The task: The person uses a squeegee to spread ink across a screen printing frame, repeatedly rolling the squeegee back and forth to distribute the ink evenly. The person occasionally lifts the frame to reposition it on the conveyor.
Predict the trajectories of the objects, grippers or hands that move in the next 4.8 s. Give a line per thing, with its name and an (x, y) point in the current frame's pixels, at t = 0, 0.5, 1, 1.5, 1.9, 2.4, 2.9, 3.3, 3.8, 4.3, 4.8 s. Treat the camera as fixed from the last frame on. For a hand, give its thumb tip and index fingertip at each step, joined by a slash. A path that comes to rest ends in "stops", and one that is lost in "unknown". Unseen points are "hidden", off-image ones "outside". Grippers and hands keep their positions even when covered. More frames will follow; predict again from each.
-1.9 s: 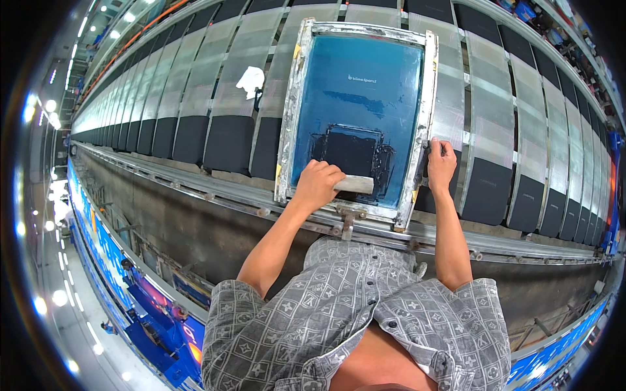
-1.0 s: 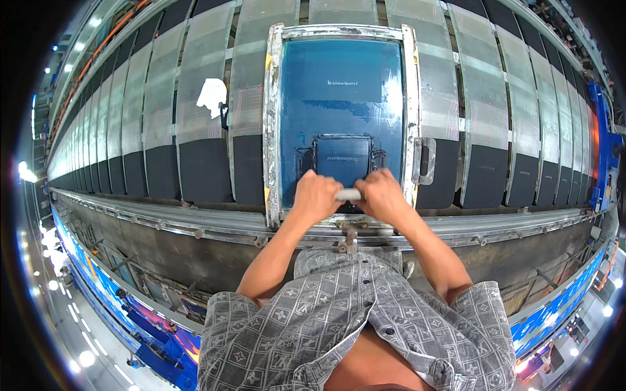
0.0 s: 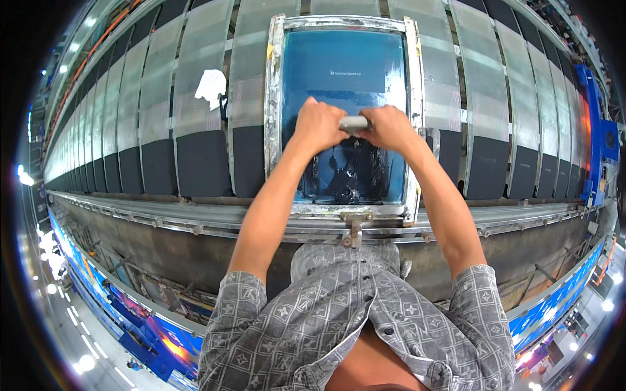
screen printing frame with blue mesh: (344, 112) (345, 114) (295, 111) (273, 114) (263, 116) (263, 116) (263, 116) (263, 116) (273, 115) (224, 113) (258, 115)
gray squeegee: (352, 124) (348, 133) (297, 194) (273, 193) (262, 130) (266, 153) (265, 172) (269, 167) (263, 140) (212, 184) (185, 167)
left hand: (347, 137)/(342, 123) (340, 142)/(335, 132) (283, 203)/(293, 188) (264, 200)/(264, 191) (257, 142)/(254, 130) (259, 164)/(256, 153) (260, 182)/(257, 172) (262, 177)/(257, 168) (254, 151)/(259, 136) (214, 197)/(207, 189) (188, 178)/(191, 165)
right hand: (359, 133)/(365, 124) (431, 122)/(438, 120) (387, 115)/(391, 119) (347, 114)/(355, 118) (271, 125)/(282, 115) (277, 161)/(282, 152) (277, 181)/(280, 170) (280, 174)/(282, 165) (350, 113)/(357, 120) (295, 121)/(309, 124) (336, 221)/(343, 222)

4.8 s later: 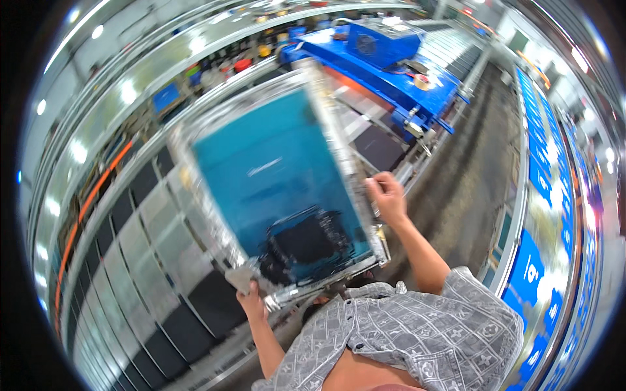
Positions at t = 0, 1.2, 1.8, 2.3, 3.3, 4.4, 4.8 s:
screen printing frame with blue mesh: (282, 191) (460, 187) (484, 202) (486, 212) (458, 152) (456, 148) (453, 148)
gray squeegee: (243, 278) (420, 220) (451, 216) (460, 215) (448, 180) stops
left hand: (252, 280)/(246, 277) (427, 230)/(416, 215) (457, 225)/(440, 205) (464, 224)/(443, 202) (452, 181)/(444, 188) (453, 177)/(448, 184) (449, 177)/(445, 184)
right hand: (368, 181)/(371, 183) (488, 224)/(486, 228) (499, 259)/(495, 261) (504, 259)/(499, 262) (513, 175)/(514, 183) (510, 159)/(509, 159) (508, 160)/(507, 160)

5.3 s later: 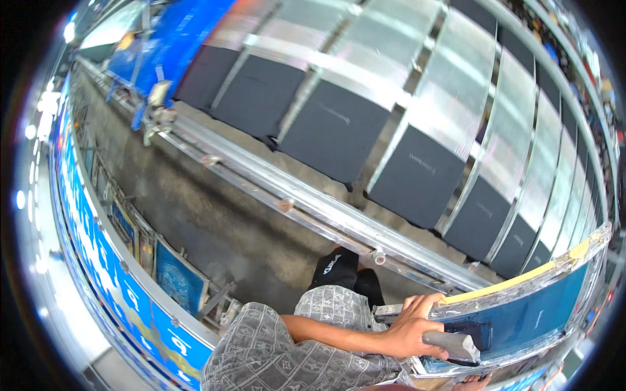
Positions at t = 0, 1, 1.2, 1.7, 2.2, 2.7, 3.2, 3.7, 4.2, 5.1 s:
screen printing frame with blue mesh: (509, 321) (348, 154) (340, 145) (317, 98) (223, 27) (211, 44) (215, 47) (226, 57) stops
gray squeegee: (451, 346) (224, 167) (215, 129) (212, 74) (174, 54) (166, 65) (190, 81) (196, 83) (196, 89) (217, 57)
left hand: (442, 358)/(436, 335) (203, 181)/(236, 179) (189, 142)/(231, 148) (184, 70)/(226, 95) (167, 49)/(182, 55) (166, 66)/(169, 67) (183, 86)/(186, 80) (193, 89)/(196, 82) (191, 94)/(193, 89) (212, 61)/(216, 56)
right hand: (490, 373)/(491, 367) (484, 279)/(470, 285) (461, 284)/(446, 290) (432, 275)/(421, 282) (298, 32)/(305, 35) (256, 59)/(264, 62) (250, 62)/(259, 67) (263, 69)/(268, 75) stops

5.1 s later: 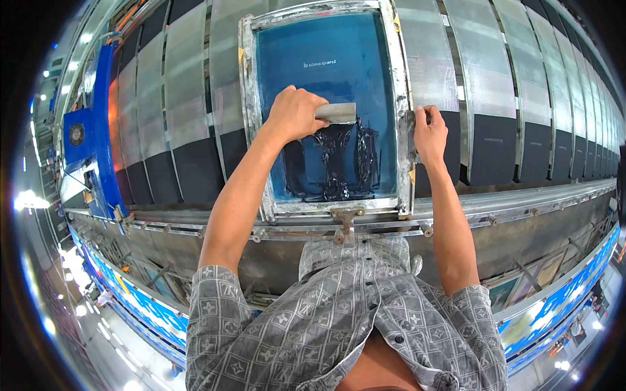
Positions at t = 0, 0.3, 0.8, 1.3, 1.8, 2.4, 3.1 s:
screen printing frame with blue mesh: (326, 108) (327, 108) (328, 107) (329, 105) (268, 112) stops
gray squeegee: (328, 113) (335, 181) (337, 165) (331, 136) (272, 180) (263, 124) (271, 158)
left hand: (325, 123)/(322, 112) (330, 188)/(328, 180) (332, 175)/(330, 166) (326, 145)/(332, 133) (268, 188)/(271, 176) (263, 133)/(259, 123) (269, 167)/(268, 157)
right hand: (420, 107)/(422, 112) (421, 107)/(422, 113) (421, 107)/(422, 112) (420, 104)/(421, 108) (357, 104)/(360, 108) (344, 109)/(350, 113) (346, 108)/(352, 111)

